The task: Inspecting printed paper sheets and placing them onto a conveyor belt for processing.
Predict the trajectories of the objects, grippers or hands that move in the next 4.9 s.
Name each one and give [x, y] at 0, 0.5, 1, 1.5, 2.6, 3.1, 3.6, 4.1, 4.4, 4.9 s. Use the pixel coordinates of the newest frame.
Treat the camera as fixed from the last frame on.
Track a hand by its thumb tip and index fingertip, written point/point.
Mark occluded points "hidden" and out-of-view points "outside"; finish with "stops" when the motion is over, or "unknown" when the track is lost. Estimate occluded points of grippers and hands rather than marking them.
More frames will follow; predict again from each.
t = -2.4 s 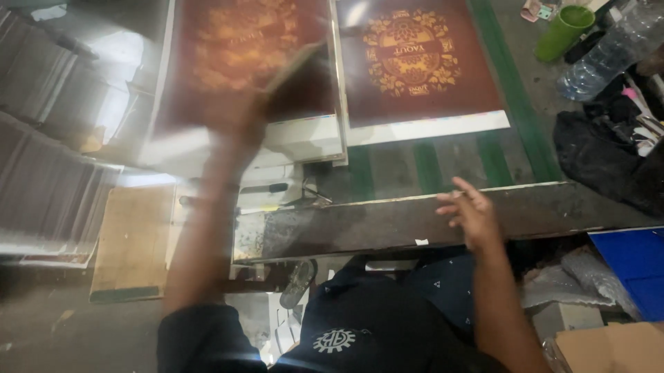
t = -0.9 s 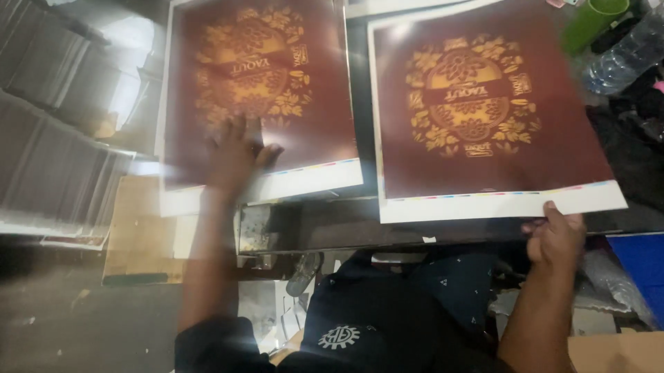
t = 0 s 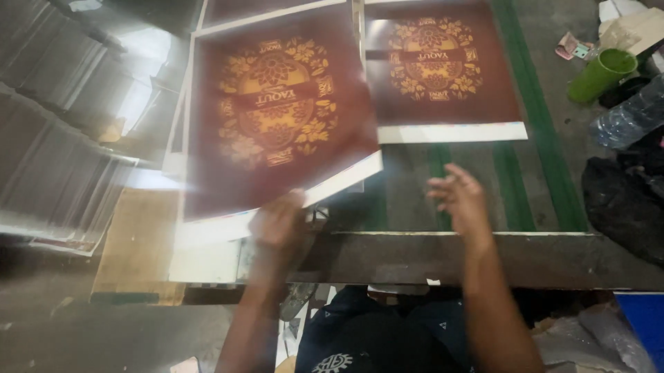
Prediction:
maroon and gold printed sheet: [278, 102] [391, 113] [460, 146] [446, 103] [445, 59] [445, 59] hidden hidden hidden hidden
maroon and gold printed sheet: [249, 8] [249, 8] [249, 8] [275, 65] [292, 78] [371, 77] [464, 125] [439, 79] [441, 46] [441, 46]
maroon and gold printed sheet: hidden hidden hidden hidden hidden [240, 114] [278, 99] [274, 100] [286, 86] [406, 94]
left hand: [297, 203]/[300, 195] [350, 190]/[351, 163] [299, 151]/[293, 139] [304, 179]/[290, 140] [298, 143]/[299, 141] [416, 225]/[412, 210] [293, 214]/[295, 186] [262, 213]/[274, 197] [287, 211]/[292, 191] [409, 236]/[406, 203]
right hand: [448, 176]/[447, 166] [497, 224]/[503, 210] [550, 259]/[558, 246] [523, 185]/[521, 180] [436, 224]/[430, 205] [428, 209]/[404, 207] [537, 223]/[538, 214] [498, 146]/[498, 143] [475, 133]/[493, 127] [463, 211]/[466, 207]

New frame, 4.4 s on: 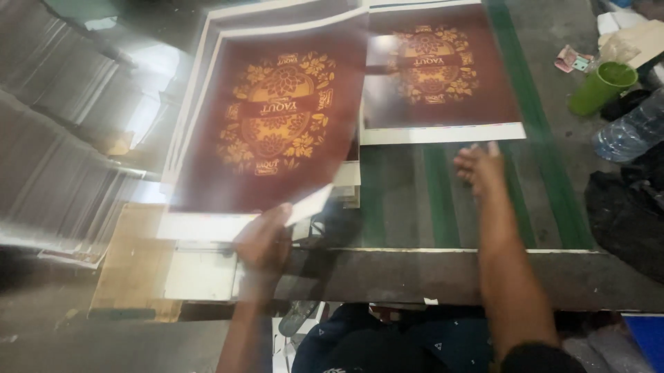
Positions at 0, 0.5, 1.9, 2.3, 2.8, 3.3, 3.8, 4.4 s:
maroon and gold printed sheet: [278, 111] [391, 120] [386, 136] [386, 136] [386, 136] [386, 136] [386, 136] hidden
maroon and gold printed sheet: hidden [268, 87] [314, 132] [381, 163] [462, 195] [442, 148] [422, 114] [422, 114]
maroon and gold printed sheet: hidden hidden [189, 134] [189, 134] [189, 134] [240, 124] [242, 128] [362, 155]
left hand: [283, 226]/[288, 207] [402, 251]/[399, 219] [409, 262]/[400, 245] [353, 222]/[354, 194] [335, 177]/[317, 154] [313, 190]/[307, 186] [343, 214]/[339, 206] [348, 213]/[347, 213]
right hand: [471, 148]/[489, 143] [458, 226]/[462, 221] [428, 246]/[418, 239] [511, 268]/[518, 250] [568, 311]/[574, 298] [526, 229]/[531, 220] [419, 254]/[419, 237] [466, 261]/[469, 246]

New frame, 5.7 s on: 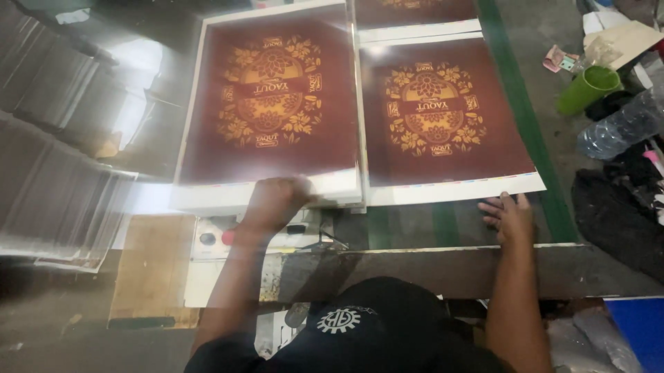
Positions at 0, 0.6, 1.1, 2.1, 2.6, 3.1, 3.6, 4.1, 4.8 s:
maroon and gold printed sheet: [431, 109] [447, 74] [447, 74] hidden hidden hidden hidden hidden hidden
maroon and gold printed sheet: [272, 91] [312, 77] [412, 128] [441, 110] [429, 33] [429, 33] [429, 33] hidden hidden
maroon and gold printed sheet: hidden [222, 113] [222, 113] [278, 90] [308, 86] [372, 125] [451, 146] [436, 129] [410, 36]
maroon and gold printed sheet: hidden hidden hidden hidden [225, 105] [225, 105] [225, 105] [274, 85] [245, 63]
left hand: [313, 188]/[303, 191] [388, 205]/[383, 189] [333, 198]/[327, 179] [306, 196]/[300, 195] [359, 194]/[355, 184] [371, 221]/[362, 199] [311, 205]/[293, 174] [289, 177]/[291, 169] [294, 172]/[294, 167]
right hand: [504, 193]/[506, 189] [422, 229]/[418, 202] [505, 244]/[508, 234] [506, 191]/[504, 187] [428, 226]/[424, 208] [480, 223]/[479, 209] [535, 269]/[543, 253] [512, 227]/[517, 217] [446, 211]/[443, 200]

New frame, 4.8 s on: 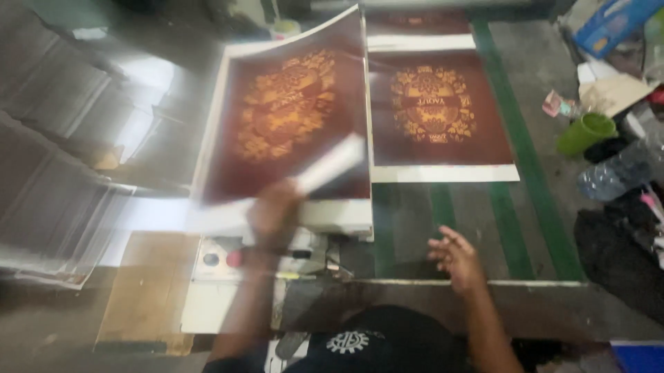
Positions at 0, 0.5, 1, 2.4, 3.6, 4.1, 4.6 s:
maroon and gold printed sheet: [285, 104] [378, 147] [452, 174] [441, 85] hidden hidden hidden
maroon and gold printed sheet: [348, 181] [348, 181] [348, 181] [347, 126] [440, 142] [446, 67] [446, 67]
maroon and gold printed sheet: hidden hidden hidden [236, 126] [236, 126] [294, 114] [300, 118]
left hand: [304, 198]/[304, 193] [393, 255]/[392, 231] [316, 228]/[315, 220] [409, 240]/[407, 227] [306, 223]/[292, 186] [291, 223]/[291, 201] [295, 223]/[287, 217]
right hand: [446, 240]/[442, 230] [467, 249]/[463, 243] [527, 286]/[530, 273] [425, 245]/[417, 220] [505, 250]/[511, 240] [485, 190]/[485, 185] [453, 239]/[448, 228]

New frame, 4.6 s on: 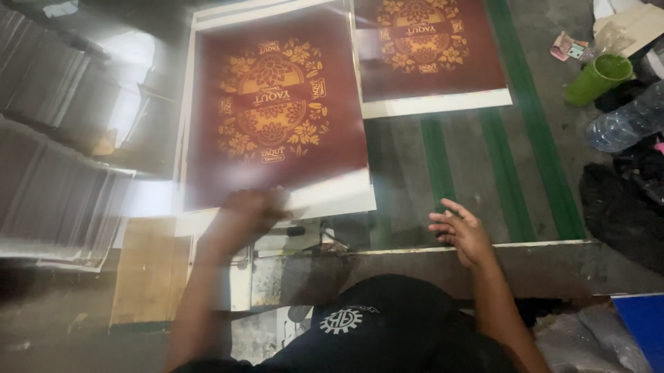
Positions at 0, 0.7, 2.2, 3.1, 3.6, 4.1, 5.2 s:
maroon and gold printed sheet: [272, 100] [378, 114] [395, 20] [395, 20] hidden hidden hidden
maroon and gold printed sheet: hidden [250, 111] [270, 94] [407, 126] [429, 100] [446, 19] [446, 19]
maroon and gold printed sheet: hidden hidden hidden [254, 86] [266, 93] [273, 79] [458, 128]
left hand: [281, 212]/[272, 205] [378, 230]/[377, 203] [314, 204]/[315, 188] [320, 214]/[295, 178] [303, 210]/[293, 202] [286, 182]/[286, 170] [314, 206]/[308, 174]
right hand: [449, 213]/[444, 201] [465, 212]/[466, 202] [408, 181]/[404, 172] [510, 242]/[513, 232] [493, 184]/[493, 177] [474, 134]/[472, 134] [543, 229]/[543, 220]

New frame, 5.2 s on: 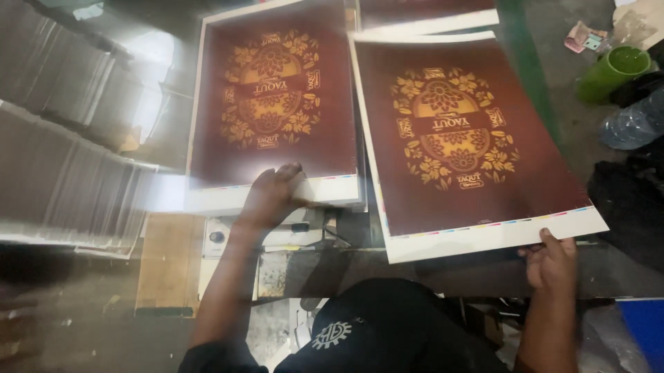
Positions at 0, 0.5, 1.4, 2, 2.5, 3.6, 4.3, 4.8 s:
maroon and gold printed sheet: [453, 126] [441, 90] [433, 9] [433, 9] hidden hidden hidden hidden
maroon and gold printed sheet: [270, 91] [267, 90] [334, 106] [450, 127] [442, 101] [436, 6] stops
maroon and gold printed sheet: hidden hidden [220, 109] [220, 109] [272, 89] [366, 109] [456, 141] [437, 69]
maroon and gold printed sheet: hidden hidden hidden hidden hidden [233, 95] [271, 93] [261, 89]
left hand: [307, 205]/[300, 175] [290, 188]/[291, 178] [410, 227]/[408, 209] [315, 208]/[306, 174] [298, 194]/[299, 182] [377, 204]/[379, 187] [308, 204]/[300, 195] [283, 180]/[282, 169]
right hand: [542, 229]/[543, 220] [506, 170]/[507, 163] [435, 204]/[428, 204] [549, 234]/[550, 222] [522, 188]/[521, 181] [481, 201]/[474, 195] [546, 235]/[552, 223] [509, 147]/[503, 148]

